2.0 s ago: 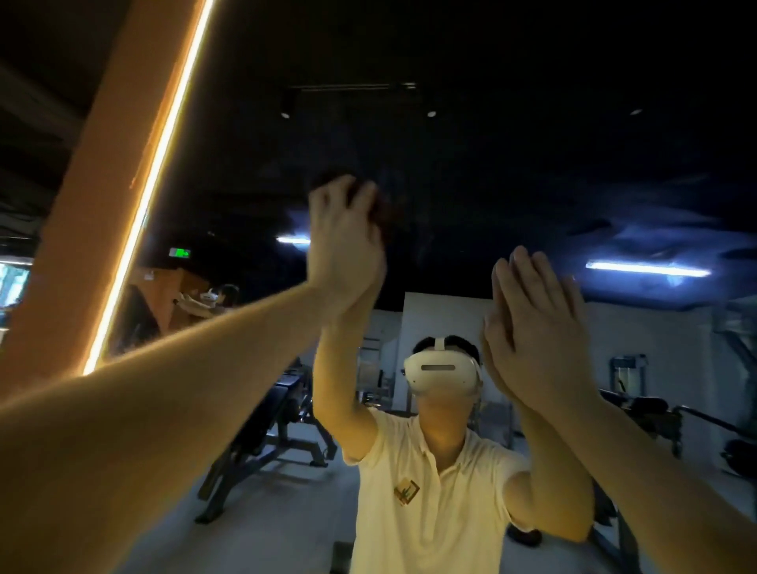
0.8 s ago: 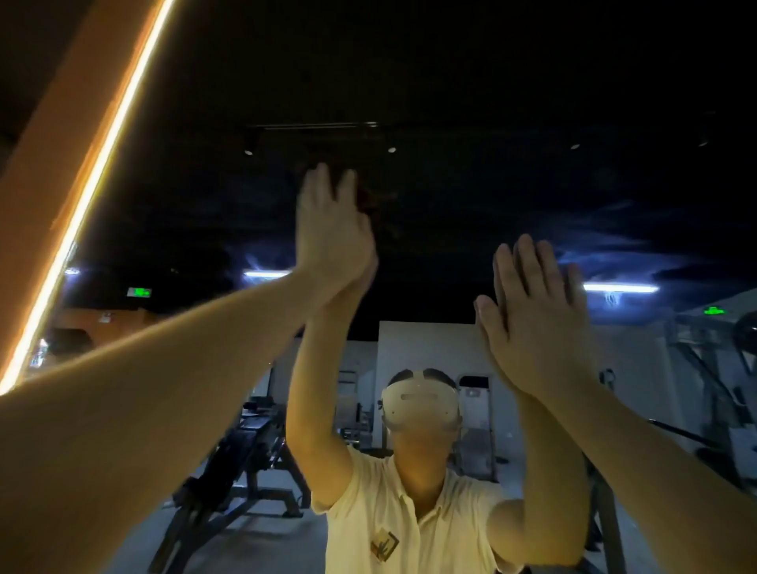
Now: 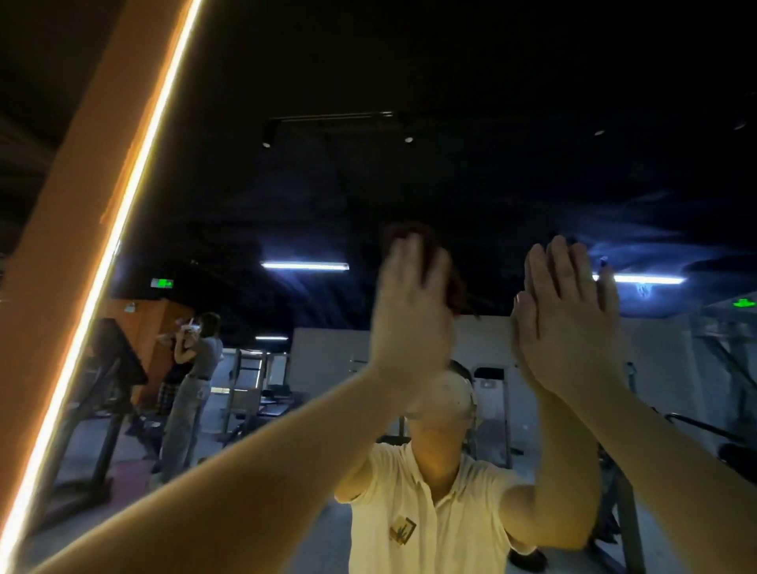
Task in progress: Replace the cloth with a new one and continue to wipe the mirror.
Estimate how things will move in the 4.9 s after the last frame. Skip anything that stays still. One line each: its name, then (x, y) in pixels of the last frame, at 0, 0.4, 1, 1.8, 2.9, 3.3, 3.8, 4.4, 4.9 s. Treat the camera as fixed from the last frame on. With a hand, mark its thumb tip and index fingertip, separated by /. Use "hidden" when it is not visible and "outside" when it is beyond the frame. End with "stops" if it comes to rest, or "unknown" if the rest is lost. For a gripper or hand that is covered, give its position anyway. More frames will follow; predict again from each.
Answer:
dark red cloth: (421, 263) (271, 254) (280, 255) (461, 319) (641, 250) (528, 219) (465, 262) (652, 364) (579, 388)
left hand: (440, 299)/(438, 242) (285, 273)/(276, 231) (291, 276)/(288, 231) (454, 369)/(476, 319) (649, 276)/(669, 226) (529, 245)/(546, 198) (457, 305)/(476, 246) (641, 418)/(692, 352) (620, 435)/(599, 362)
right hand: (529, 293)/(547, 250) (530, 296)/(550, 253) (528, 296)/(547, 254) (538, 346)/(544, 302) (707, 311)/(727, 261) (710, 313)/(728, 264) (705, 315)/(727, 266) (721, 322)/(733, 271) (744, 463)/outside

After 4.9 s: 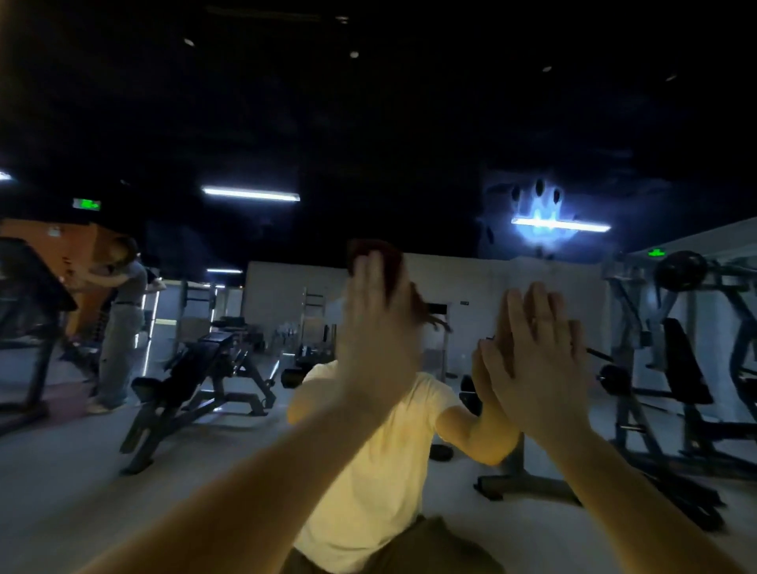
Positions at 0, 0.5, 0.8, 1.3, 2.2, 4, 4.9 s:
dark red cloth: (383, 282) (247, 325) (421, 397) (243, 417) (342, 550) (475, 557) (560, 504)
left hand: (411, 319)/(399, 261) (264, 354)/(250, 304) (441, 442)/(439, 380) (274, 446)/(256, 395) outside/(351, 525) outside/(499, 562) (532, 543)/(582, 510)
right hand: (492, 337)/(523, 292) (481, 414)/(511, 367) (482, 438)/(505, 381) (470, 451)/(498, 396) (471, 542)/(477, 481) (567, 540)/(569, 461) (647, 435)/(616, 397)

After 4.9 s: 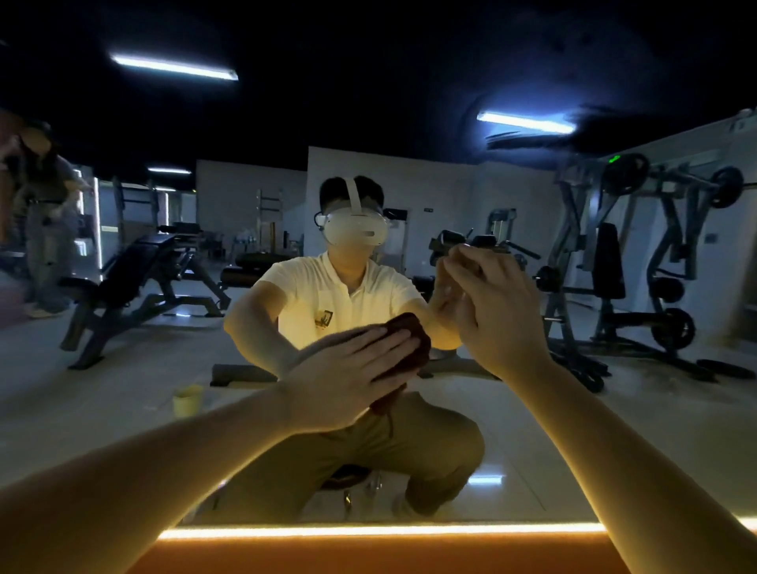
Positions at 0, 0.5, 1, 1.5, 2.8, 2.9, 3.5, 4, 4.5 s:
dark red cloth: (397, 355) (451, 223) (461, 145) (463, 37) (368, 115) (315, 19) outside (404, 124) (438, 126)
left hand: (371, 386)/(413, 358) (421, 265)/(472, 216) (445, 196)/(481, 131) (464, 85)/(486, 17) (352, 174)/(384, 103) (331, 67)/outside outside (351, 172)/(405, 140) (403, 173)/(453, 128)
right hand: (466, 290)/(454, 260) (538, 139)/(560, 88) (535, 131)/(564, 81) (530, 128)/(563, 82) (516, 114)/(551, 65) (515, 113)/(552, 65) (511, 83)/(538, 31) (509, 101)/(540, 47) (502, 116)/(536, 61)

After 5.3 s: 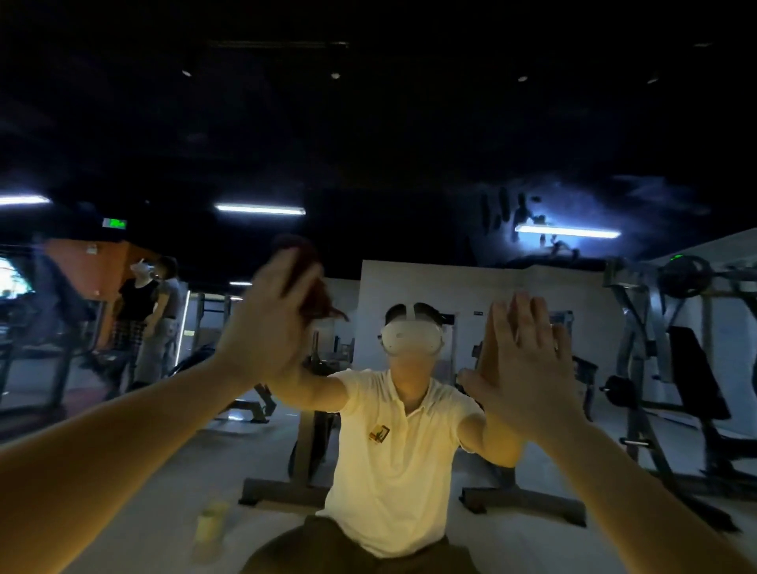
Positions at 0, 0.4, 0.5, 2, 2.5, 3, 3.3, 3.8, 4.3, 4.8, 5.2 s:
dark red cloth: (303, 282) (422, 381) (441, 420) outside outside (422, 561) outside (497, 482) (495, 383) (494, 329) (527, 332)
left hand: (307, 322)/(310, 266) (411, 425)/(443, 374) (407, 463)/(454, 429) outside outside outside/(434, 538) outside (517, 531)/(500, 463) (498, 431)/(498, 362) (500, 366)/(499, 303) (517, 369)/(540, 312)
right hand: (468, 373)/(507, 309) (460, 365)/(506, 297) (462, 367)/(509, 300) outside/(538, 538) outside/(576, 528) outside/(643, 525) outside/(637, 528) outside/(639, 529) (617, 440)/(622, 393) (594, 406)/(624, 349) (635, 350)/(638, 316)

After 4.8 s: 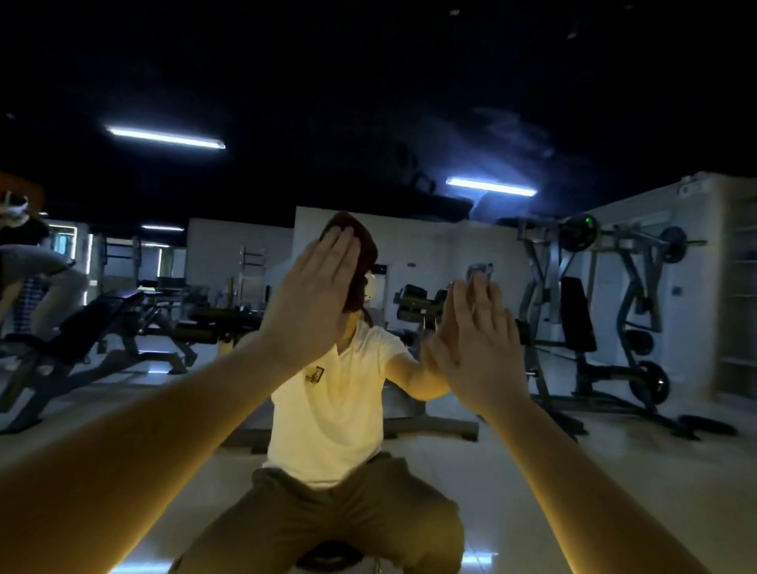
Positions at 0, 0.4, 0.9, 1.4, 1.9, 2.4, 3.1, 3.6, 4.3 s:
dark red cloth: (348, 260) (380, 263) (391, 229) (382, 101) (401, 64) (441, 93) (279, 70) (289, 122) (281, 130)
left hand: (354, 297)/(351, 234) (370, 300)/(391, 244) (378, 276)/(394, 210) (395, 138)/(385, 72) (412, 87)/(405, 24) (441, 117)/(452, 55) (297, 89)/(260, 34) (298, 158)/(287, 93) (295, 163)/(267, 101)
right hand: (434, 331)/(466, 280) (473, 280)/(481, 251) (481, 218)/(493, 185) (488, 193)/(509, 154) (490, 197)/(507, 157) (511, 203)/(516, 168) (496, 207)/(515, 172) (499, 203)/(520, 172) (494, 208)/(518, 174)

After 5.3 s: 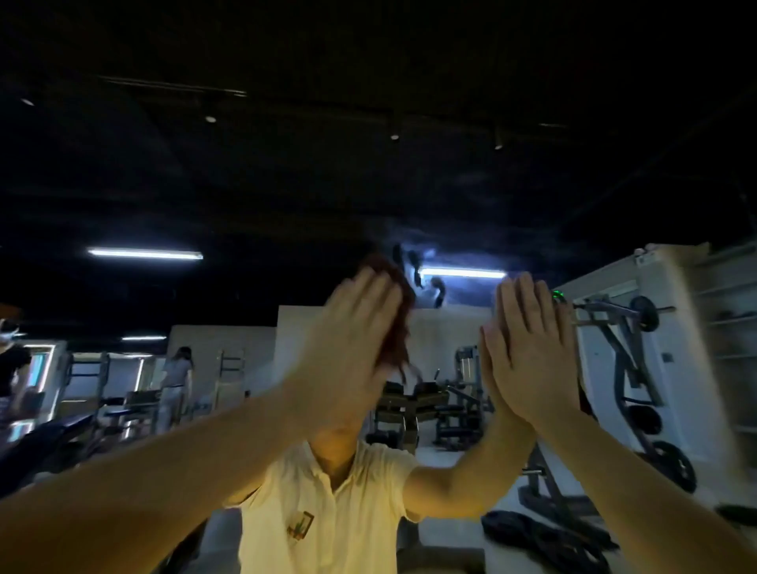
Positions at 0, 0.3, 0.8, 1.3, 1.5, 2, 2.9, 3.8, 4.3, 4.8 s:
dark red cloth: (386, 310) (383, 235) (412, 330) (427, 324) (320, 225) (405, 306) (306, 344) (310, 430) (488, 517) outside
left hand: (392, 356)/(392, 282) (386, 262)/(386, 199) (390, 369)/(428, 311) (425, 369)/(443, 300) (328, 261)/(323, 196) (407, 346)/(407, 277) (324, 391)/(300, 317) (329, 482)/(308, 402) outside/(496, 486) outside
right hand: (490, 327)/(514, 285) (490, 332)/(515, 286) (489, 327)/(513, 283) (490, 328)/(512, 284) (490, 328)/(513, 285) (490, 329)/(513, 284) (496, 412)/(509, 353) (484, 509)/(505, 437) outside/(516, 488) outside

